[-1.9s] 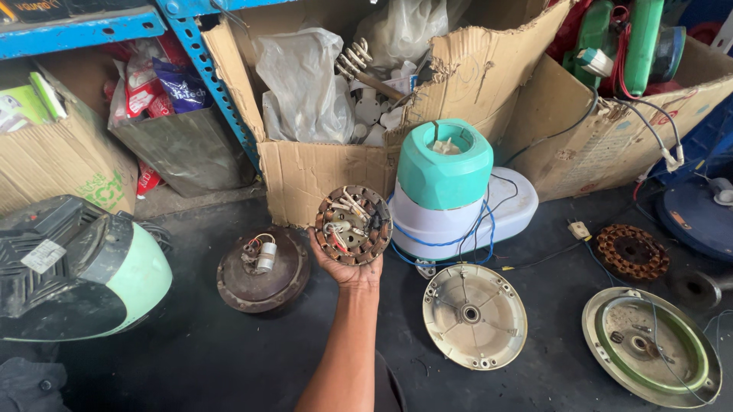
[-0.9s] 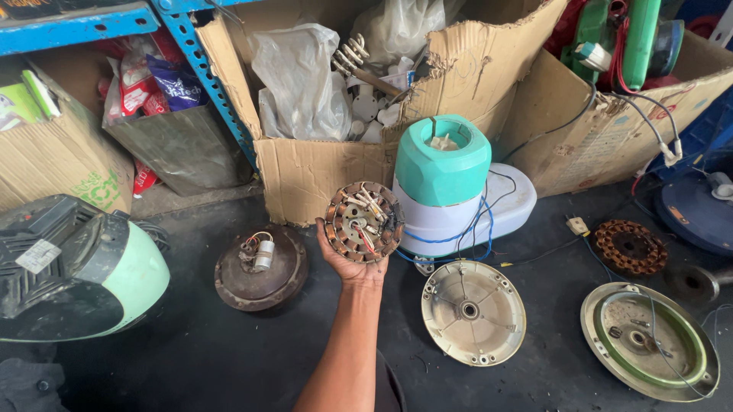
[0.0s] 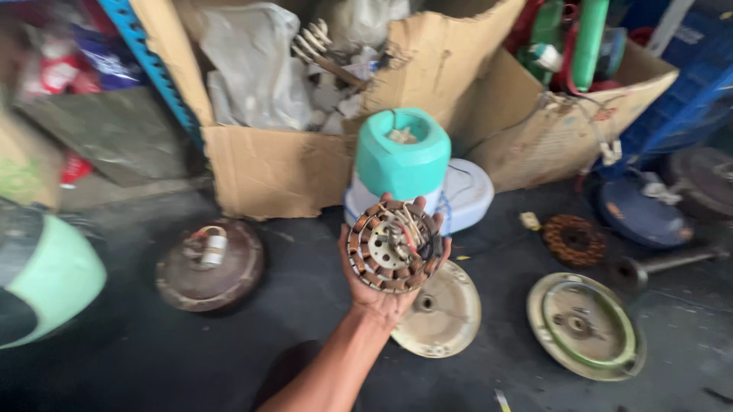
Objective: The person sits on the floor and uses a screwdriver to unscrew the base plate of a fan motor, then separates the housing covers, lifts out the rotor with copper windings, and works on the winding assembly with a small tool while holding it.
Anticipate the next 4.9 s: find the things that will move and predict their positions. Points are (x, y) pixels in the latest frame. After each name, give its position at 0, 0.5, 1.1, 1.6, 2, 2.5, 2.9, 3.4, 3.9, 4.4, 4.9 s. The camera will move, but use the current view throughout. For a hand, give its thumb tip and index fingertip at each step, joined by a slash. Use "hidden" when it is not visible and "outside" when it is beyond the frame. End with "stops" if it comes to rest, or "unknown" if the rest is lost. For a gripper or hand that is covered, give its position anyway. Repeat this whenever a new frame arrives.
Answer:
fan motor winding assembly with copper coils and shaft: (393, 246) (452, 302) (445, 303) (449, 301) (451, 302) (450, 303) (456, 308) stops
small yellow-handled screwdriver: (503, 403) (507, 369) (479, 361) (491, 368) (497, 366) (505, 371) (509, 373) (548, 366) (512, 379) (509, 372) (544, 373)
left hand: (342, 223)/(389, 194) (409, 254)/(460, 242) (403, 258)/(451, 245) (403, 256)/(454, 243) (408, 256)/(459, 244) (410, 255)/(461, 245) (422, 256)/(471, 251) (427, 256)/(474, 252) (425, 257)/(473, 254) (430, 258)/(480, 258) (425, 260)/(472, 259)
right hand: (476, 377)/(485, 359) (502, 383)/(514, 361) (481, 391)/(489, 363) (487, 390)/(501, 363) (496, 386)/(509, 359) (505, 399)/(519, 371) (510, 389)/(518, 365) (557, 387)/(566, 362) (519, 408)/(529, 382) (520, 397)/(524, 376) (545, 388)/(555, 364)

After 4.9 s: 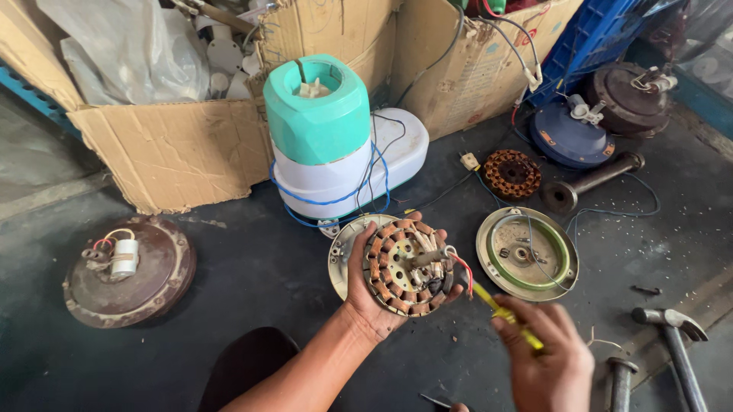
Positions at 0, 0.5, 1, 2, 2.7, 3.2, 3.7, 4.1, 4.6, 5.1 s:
fan motor winding assembly with copper coils and shaft: (408, 268) (407, 269) (406, 267) (408, 270) (412, 276) (417, 282) (417, 283) (418, 287) stops
small yellow-handled screwdriver: (495, 307) (463, 319) (509, 297) (570, 294) (474, 309) (455, 307) (451, 312) (448, 318) (462, 314) (460, 314)
left hand: (369, 222)/(415, 212) (370, 223)/(416, 216) (368, 222)/(413, 217) (374, 222)/(419, 220) (380, 230)/(421, 232) (389, 236)/(425, 239) (391, 234)/(428, 238) (396, 235)/(433, 238) (403, 237)/(438, 243) (403, 237)/(438, 244)
right hand: (497, 320)/(504, 297) (466, 334)/(470, 311) (522, 318)/(524, 296) (567, 313)/(577, 290) (480, 330)/(485, 307) (462, 333)/(463, 308) (457, 333)/(458, 309) (457, 342)/(453, 313) (473, 339)/(472, 315) (469, 339)/(467, 314)

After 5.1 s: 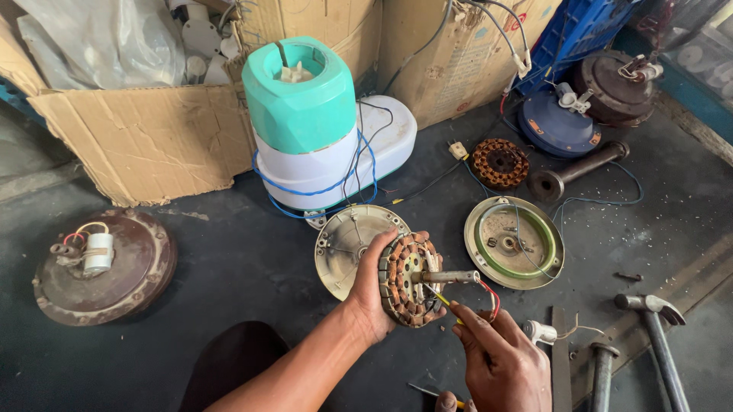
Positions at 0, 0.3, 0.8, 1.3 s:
small yellow-handled screwdriver: (448, 304) (446, 305) (438, 316) (447, 306)

